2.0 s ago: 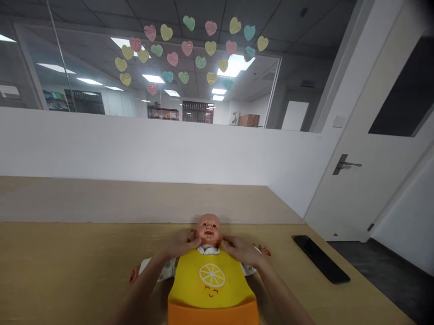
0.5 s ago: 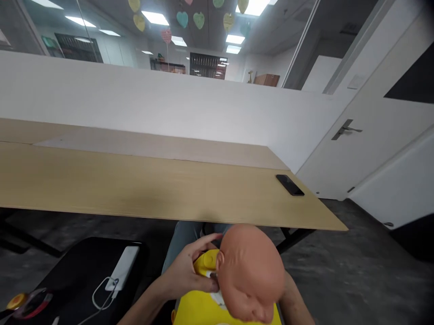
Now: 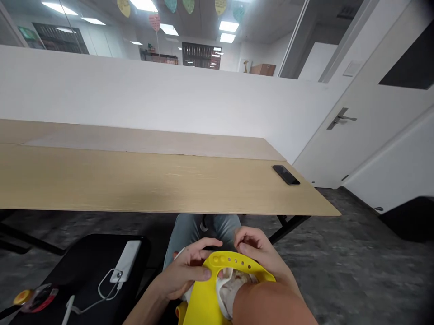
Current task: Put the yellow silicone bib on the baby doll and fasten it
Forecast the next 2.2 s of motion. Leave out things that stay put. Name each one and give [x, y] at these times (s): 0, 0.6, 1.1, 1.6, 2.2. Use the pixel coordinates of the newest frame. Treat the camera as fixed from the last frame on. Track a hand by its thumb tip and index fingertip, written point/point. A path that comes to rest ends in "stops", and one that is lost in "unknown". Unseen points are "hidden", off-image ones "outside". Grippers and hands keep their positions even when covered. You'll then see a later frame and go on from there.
baby doll in white patterned pajamas: [254, 305] [251, 305] [251, 307] [248, 305] [244, 301]
left hand: [213, 277]/[221, 244] [220, 260]/[222, 244] [216, 265]/[219, 244] [203, 266]/[208, 251] [208, 324]/[226, 259]
right hand: [238, 246]/[236, 248] [217, 255]/[223, 266] [229, 243]/[229, 259] unknown

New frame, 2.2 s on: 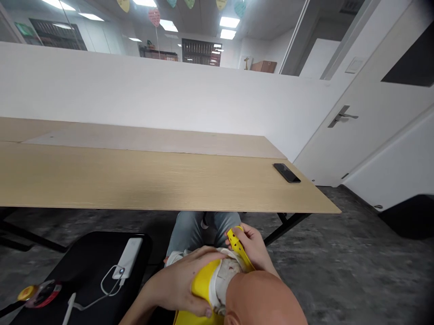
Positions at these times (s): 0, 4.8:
baby doll in white patterned pajamas: [245, 296] [216, 156]
yellow silicone bib with orange pocket: [203, 291] [215, 170]
left hand: [211, 319]/[227, 255] [197, 166]/[195, 165]
right hand: [231, 227]/[232, 237] [233, 166]/[232, 167]

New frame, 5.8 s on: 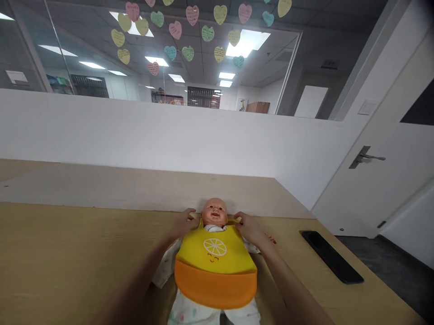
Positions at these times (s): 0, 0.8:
left hand: [200, 221]/[195, 213] [215, 213]/[208, 206]
right hand: [236, 224]/[234, 221] [231, 213]/[226, 210]

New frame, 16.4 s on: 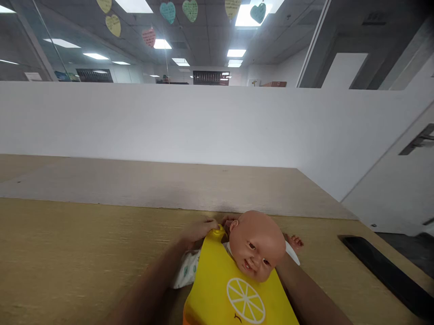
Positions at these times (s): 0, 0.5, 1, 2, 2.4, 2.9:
baby doll in white patterned pajamas: hidden hidden [238, 234] [229, 230] stops
left hand: [219, 230]/[218, 232] [217, 228]/[214, 233] [223, 215]/[227, 218] [224, 211]/[220, 214] [214, 207]/[212, 214] [221, 229]/[221, 222]

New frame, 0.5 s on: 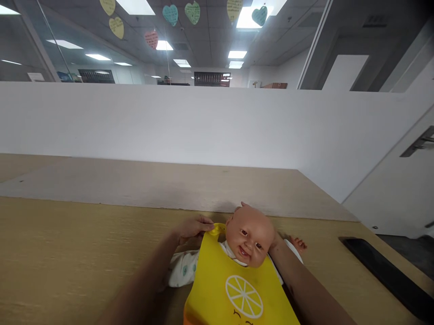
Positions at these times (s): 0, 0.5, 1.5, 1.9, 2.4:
baby doll in white patterned pajamas: hidden [238, 235] [230, 230] stops
left hand: [218, 228]/[215, 234] [224, 215]/[228, 219] [225, 212]/[221, 214] [215, 207]/[213, 214] [223, 229]/[222, 223]

